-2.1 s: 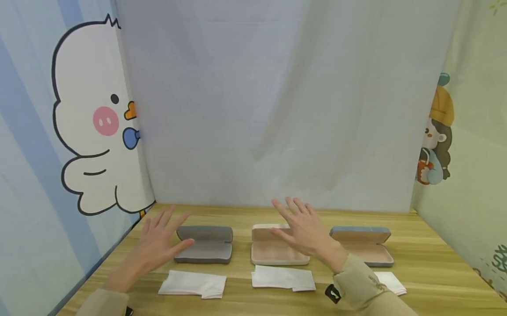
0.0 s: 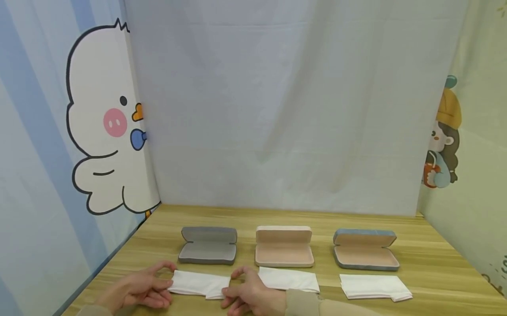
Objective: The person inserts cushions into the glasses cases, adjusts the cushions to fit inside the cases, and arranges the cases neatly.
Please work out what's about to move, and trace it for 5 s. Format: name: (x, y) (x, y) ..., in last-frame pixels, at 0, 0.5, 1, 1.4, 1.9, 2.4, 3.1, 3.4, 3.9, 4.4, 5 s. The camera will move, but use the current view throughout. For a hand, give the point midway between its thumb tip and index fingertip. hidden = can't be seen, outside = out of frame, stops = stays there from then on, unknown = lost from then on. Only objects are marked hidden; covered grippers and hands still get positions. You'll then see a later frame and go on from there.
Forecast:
folded white cushion cloth: (200, 284) (200, 283) (202, 282) (203, 276) (205, 261) (208, 249) stops
left hand: (179, 268) (180, 272) (180, 273) (182, 268) (182, 255) (186, 243) (186, 241) (187, 243) (183, 246) (184, 241) (182, 241)
right hand: (226, 278) (224, 280) (225, 282) (226, 272) (226, 258) (226, 247) (226, 247) (227, 248) (231, 247) (228, 246) (226, 246)

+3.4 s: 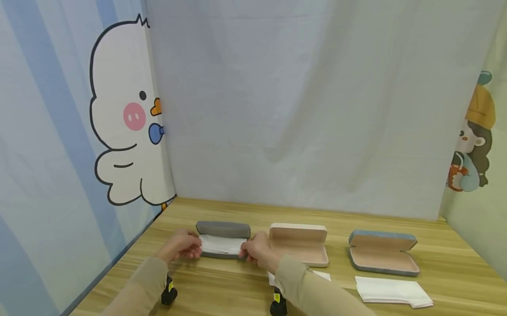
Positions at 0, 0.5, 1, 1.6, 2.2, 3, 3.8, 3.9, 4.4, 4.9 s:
gray glasses case: (223, 233) (223, 233) (221, 235) (220, 237) (219, 238) (220, 244) (229, 243) stops
left hand: (201, 237) (197, 240) (198, 235) (196, 235) (196, 234) (200, 237) (206, 227) (211, 225) (229, 225) (246, 232)
right hand: (240, 244) (244, 243) (241, 242) (239, 242) (238, 242) (238, 243) (238, 232) (239, 230) (251, 227) (274, 226)

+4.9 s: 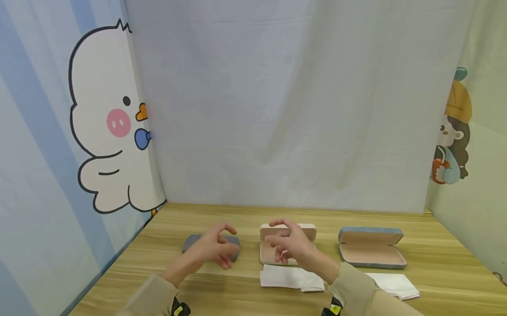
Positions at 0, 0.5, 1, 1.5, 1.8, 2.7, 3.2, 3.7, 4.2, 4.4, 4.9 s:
folded white cushion cloth: (292, 277) (292, 277) (292, 277) (292, 277) (292, 277) (289, 267) (289, 250) stops
left hand: (236, 234) (247, 246) (256, 260) (261, 266) (262, 271) (261, 260) (261, 244) (263, 244) (261, 246) (258, 248) (260, 243)
right hand: (263, 227) (292, 237) (308, 255) (312, 268) (311, 271) (307, 262) (305, 246) (304, 244) (305, 244) (305, 246) (307, 242)

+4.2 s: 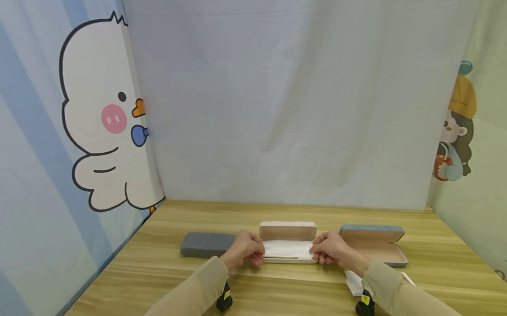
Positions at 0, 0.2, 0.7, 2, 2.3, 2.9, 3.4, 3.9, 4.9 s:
cream glasses case: (288, 237) (288, 237) (288, 237) (288, 240) (287, 240) (287, 241) (288, 243) (287, 249) (291, 248)
left hand: (260, 245) (257, 246) (259, 241) (262, 242) (261, 243) (261, 242) (262, 242) (262, 242) (288, 247)
right hand: (304, 242) (305, 245) (307, 240) (305, 243) (305, 244) (306, 243) (304, 243) (303, 243) (325, 233)

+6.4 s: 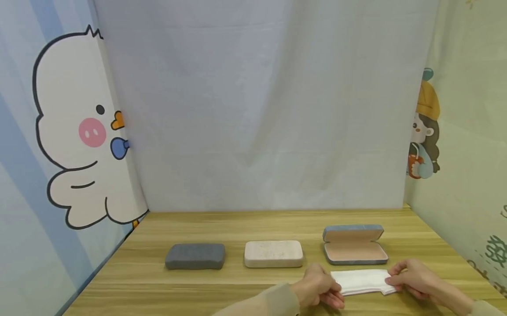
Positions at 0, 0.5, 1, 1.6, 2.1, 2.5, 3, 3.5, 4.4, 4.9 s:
folded white cushion cloth: (363, 281) (363, 281) (360, 258) (359, 250) stops
left hand: (333, 283) (332, 281) (329, 259) (325, 245) (325, 249) (324, 251) (319, 243) (321, 243) (326, 245) (326, 245)
right hand: (377, 273) (376, 271) (376, 252) (369, 245) (367, 246) (370, 245) (372, 245) (368, 241) (373, 237) (372, 237)

